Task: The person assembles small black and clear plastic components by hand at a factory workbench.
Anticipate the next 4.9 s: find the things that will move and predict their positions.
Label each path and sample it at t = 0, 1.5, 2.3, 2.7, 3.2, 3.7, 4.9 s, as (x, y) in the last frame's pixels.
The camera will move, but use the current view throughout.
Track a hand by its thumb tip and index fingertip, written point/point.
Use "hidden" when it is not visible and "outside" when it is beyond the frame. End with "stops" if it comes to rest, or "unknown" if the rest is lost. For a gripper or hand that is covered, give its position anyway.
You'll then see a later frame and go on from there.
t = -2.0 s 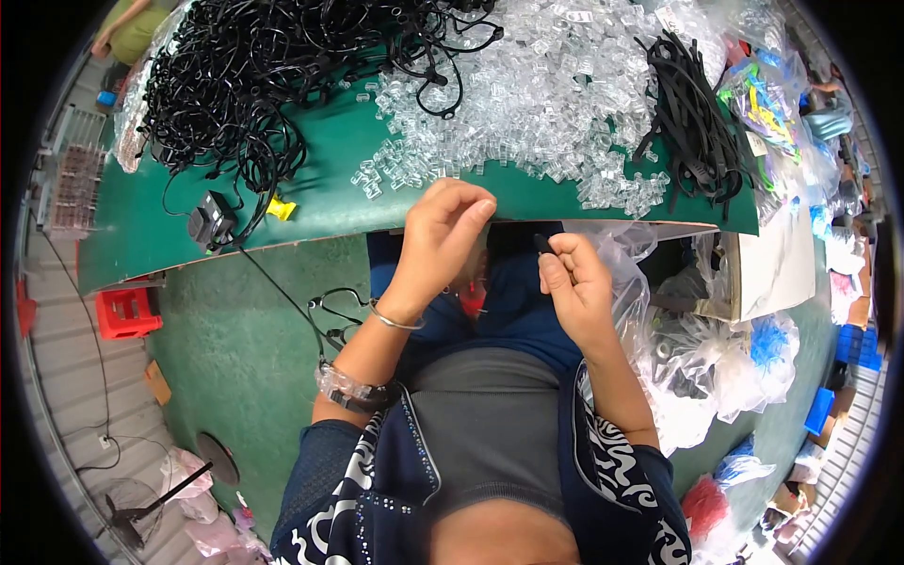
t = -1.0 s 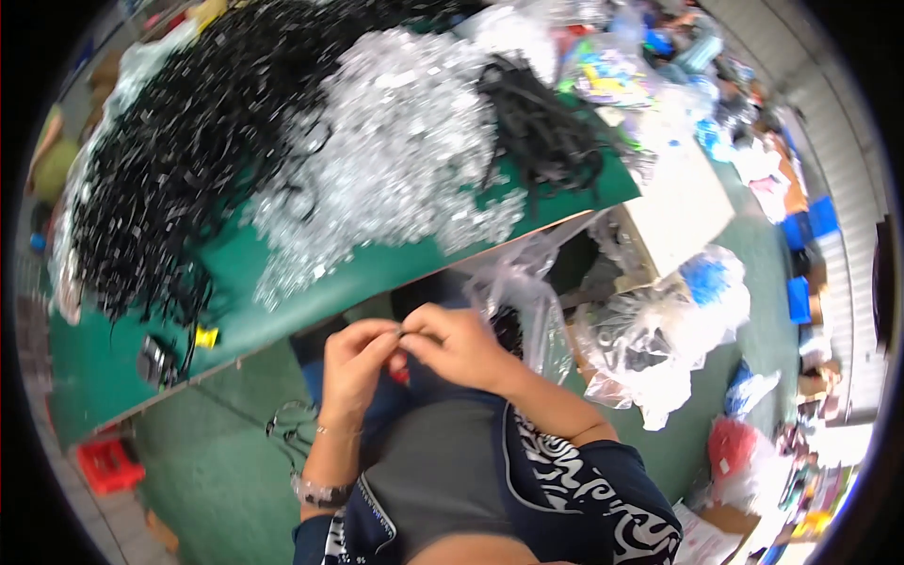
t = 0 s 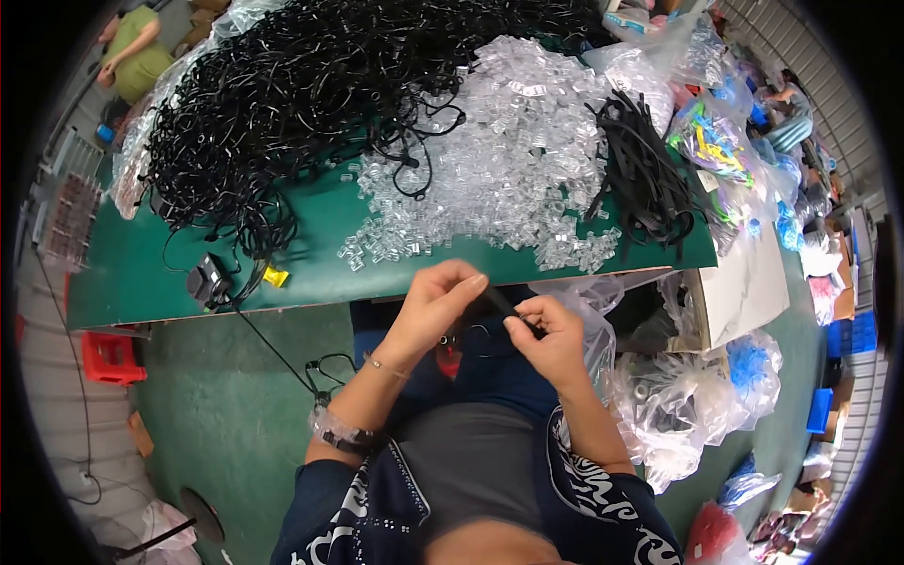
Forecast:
black rubber strap: (508, 309) (546, 329) (557, 335) (578, 317) (534, 316) (533, 336) (530, 350)
clear plastic buckle: hidden hidden hidden (570, 336) (541, 344) (518, 350) (516, 336)
left hand: (480, 278)/(481, 291) (565, 175)/(566, 155) (586, 196)/(601, 194) (561, 334)/(578, 319) (524, 358)/(530, 331) (515, 354)/(518, 343) (498, 319)/(514, 335)
right hand: (506, 321)/(519, 312) (534, 327)/(539, 320) (548, 332)/(552, 323) (580, 337)/(574, 324) (533, 336)/(539, 322) (537, 342)/(540, 327) (529, 360)/(534, 344)

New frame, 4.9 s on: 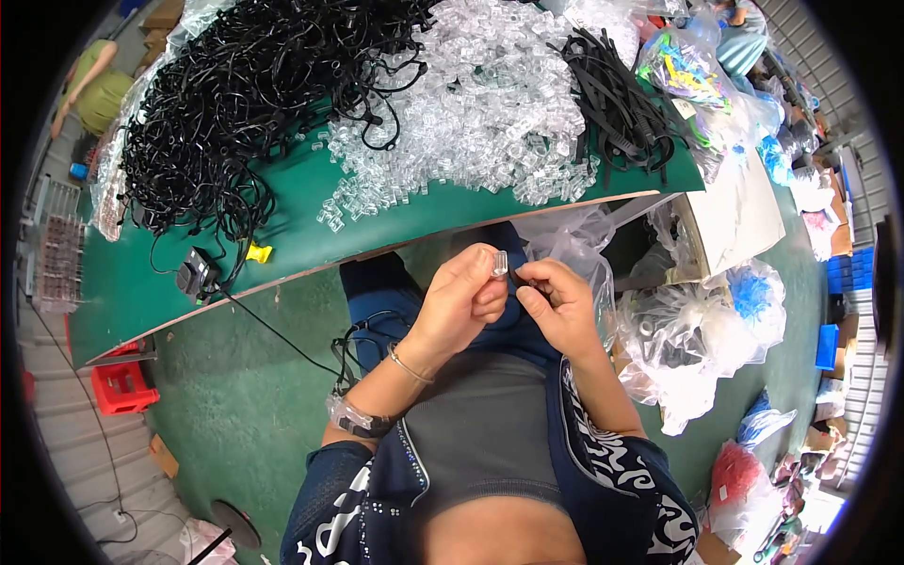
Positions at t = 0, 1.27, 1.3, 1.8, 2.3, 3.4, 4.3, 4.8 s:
black rubber strap: (518, 281) (514, 294) (514, 291) (505, 291) (518, 290) (490, 305) (525, 305) (541, 288)
clear plastic buckle: (500, 264) (502, 285) (503, 284) (491, 300) (502, 294) (495, 303) (514, 294) (526, 289)
left hand: (478, 249)/(498, 264) (492, 286)/(495, 292) (493, 287)/(496, 292) (489, 284)/(494, 288) (499, 282)/(496, 292) (503, 315)/(493, 319) (506, 305)/(513, 316) (511, 285)/(523, 298)
right hand: (519, 292)/(522, 274) (534, 290)/(526, 297) (536, 288)/(526, 295) (499, 303)/(501, 285) (511, 297)/(514, 282) (505, 299)/(507, 327) (509, 321)/(513, 296) (518, 309)/(526, 279)

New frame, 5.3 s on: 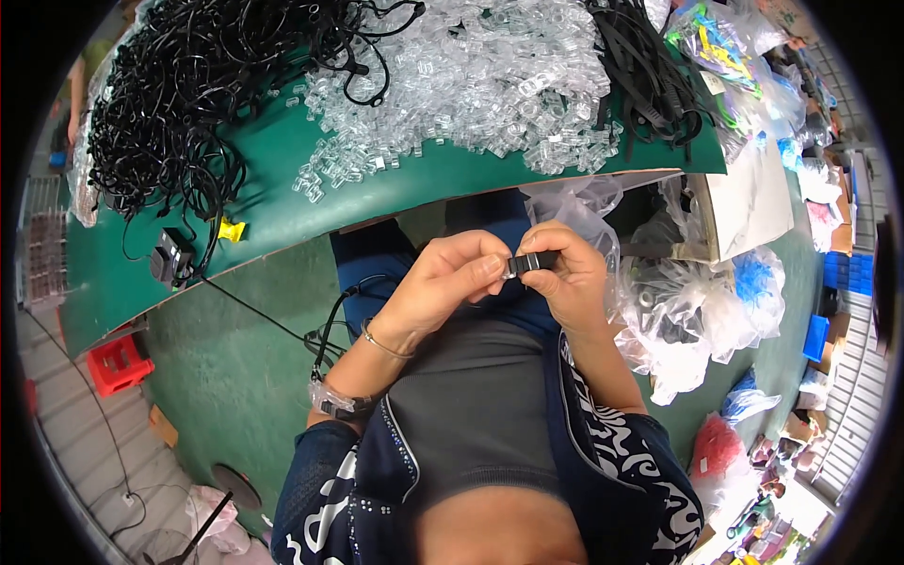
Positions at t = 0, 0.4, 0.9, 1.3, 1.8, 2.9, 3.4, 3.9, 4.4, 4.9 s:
black rubber strap: (537, 261) (520, 253) (532, 297) hidden hidden hidden hidden hidden hidden hidden
black rubber strap: hidden hidden hidden hidden (644, 80) (514, 245) (516, 255) (528, 266) (524, 297) (544, 271)
clear plastic buckle: (514, 266) (512, 252) (512, 294) hidden hidden hidden hidden hidden hidden hidden
clear plastic buckle: hidden (484, 244) (405, 195) (477, 217) (471, 242) (478, 256) (491, 279) (515, 300) (485, 297) (492, 297)
left hand: (498, 258)/(506, 268) (466, 238)/(473, 232) (437, 216)/(446, 202) (501, 237)/(506, 223) (490, 256)/(503, 253) (499, 261)/(503, 234) (503, 272)/(508, 247) (501, 290)/(517, 259) (507, 304)/(508, 295) (511, 319)/(515, 314)
right hand: (521, 279)/(527, 248) (507, 270)/(513, 232) (507, 308)/(525, 282) (512, 268)/(523, 252) (643, 81)/(647, 75) (532, 252)/(522, 248) (532, 259)/(525, 258) (539, 262)/(530, 262) (537, 281)/(524, 282) (564, 231)/(565, 228)

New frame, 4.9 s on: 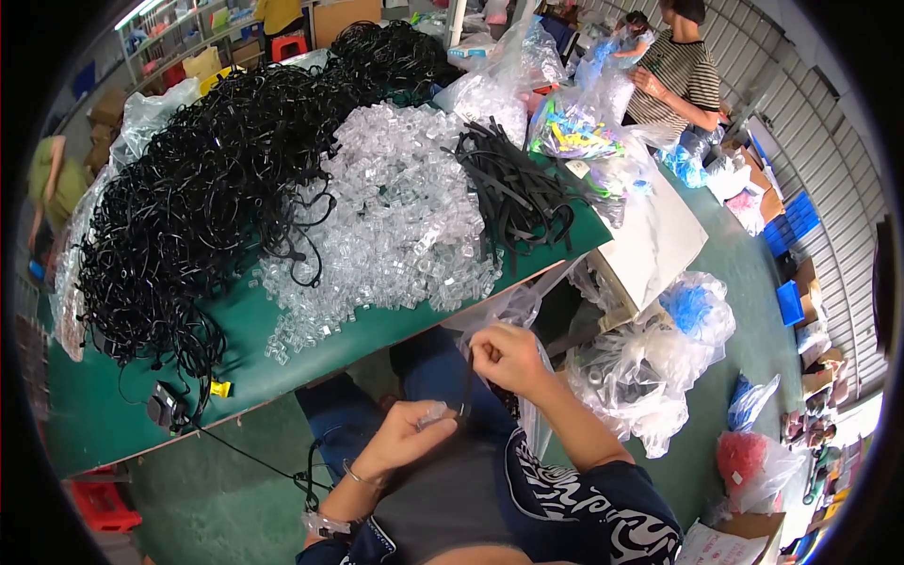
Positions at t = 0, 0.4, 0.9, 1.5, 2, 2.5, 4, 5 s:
black rubber strap: (468, 386) (459, 380) (457, 399) (473, 340) (459, 349) (451, 372) (437, 376) (451, 372)
clear plastic buckle: (432, 415) (431, 399) (437, 404) (408, 373) hidden hidden (396, 373) (380, 366)
clear plastic buckle: hidden hidden hidden hidden hidden (373, 316) (423, 373) hidden
left hand: (452, 427)/(454, 424) (450, 409)/(451, 409) (452, 414)/(452, 406) (415, 374)/(416, 356) (370, 319)/(367, 312) (376, 322)/(365, 319) (418, 371)/(419, 375) (399, 375)/(410, 360)
right hand: (476, 351)/(475, 349) (459, 371)/(450, 381) (451, 379)/(452, 380) (478, 336)/(474, 333) (462, 354)/(461, 357) (449, 373)/(448, 373) (433, 382)/(437, 371) (443, 378)/(448, 369)

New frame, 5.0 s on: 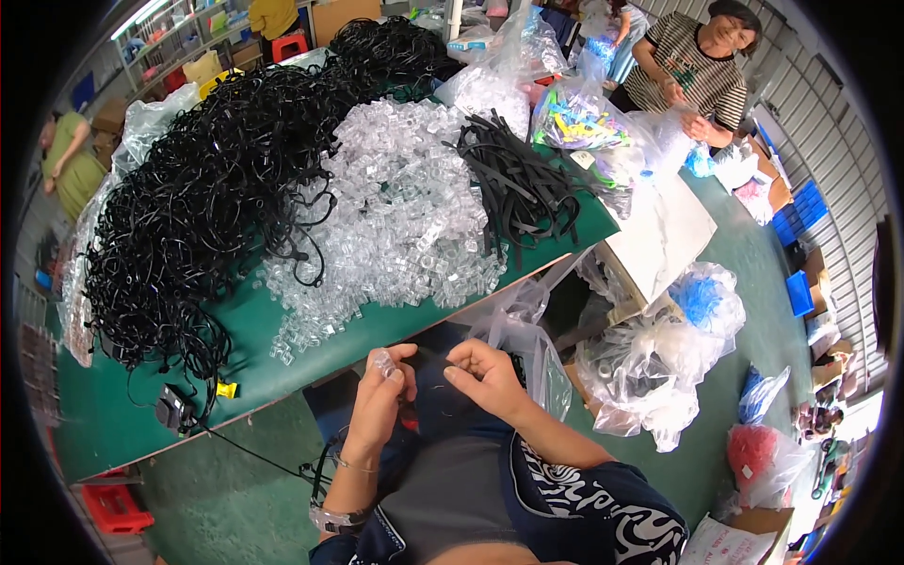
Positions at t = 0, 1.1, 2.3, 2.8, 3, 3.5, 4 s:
black rubber strap: (455, 367) (450, 387) (453, 373) (442, 375) (445, 374) (448, 387) (445, 395)
clear plastic buckle: (383, 363) (422, 381) (428, 363) (430, 372) (433, 375) (429, 395) (424, 403)
left hand: (402, 372)/(412, 357) (408, 374)/(421, 388) (409, 355)/(424, 374) (425, 377)/(427, 384) (424, 378)/(427, 385) (425, 386)/(430, 383) (420, 392)/(419, 400)
right hand: (447, 374)/(451, 364) (441, 393)/(438, 379) (447, 378)/(444, 366) (439, 384)/(440, 371) (444, 384)/(446, 379) (437, 404)/(431, 380) (440, 403)/(437, 389)

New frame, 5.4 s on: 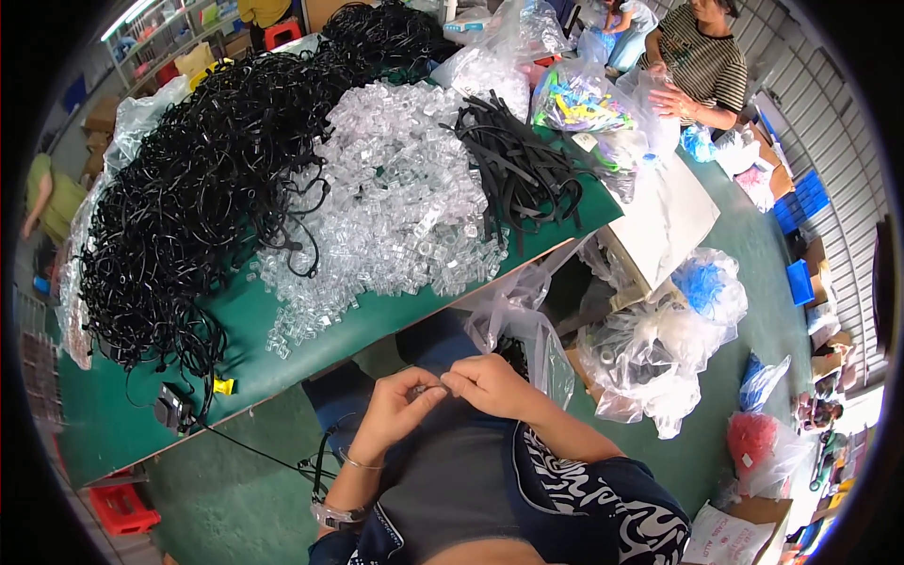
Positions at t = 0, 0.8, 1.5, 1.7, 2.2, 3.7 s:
black rubber strap: (435, 387) (445, 409) (456, 385) (457, 387) (460, 388) (460, 395)
clear plastic buckle: (428, 387) (436, 410) hidden hidden hidden hidden
left hand: (440, 391)/(437, 390) (426, 403)/(432, 416) (442, 388)/(452, 394) (443, 393)/(449, 399) (441, 394)/(443, 406) (438, 393)/(437, 413)
right hand: (448, 381)/(457, 385) (453, 393)/(469, 415) (449, 399)/(444, 380) (449, 403)/(443, 382) (452, 406)/(448, 386) (454, 407)/(449, 388)

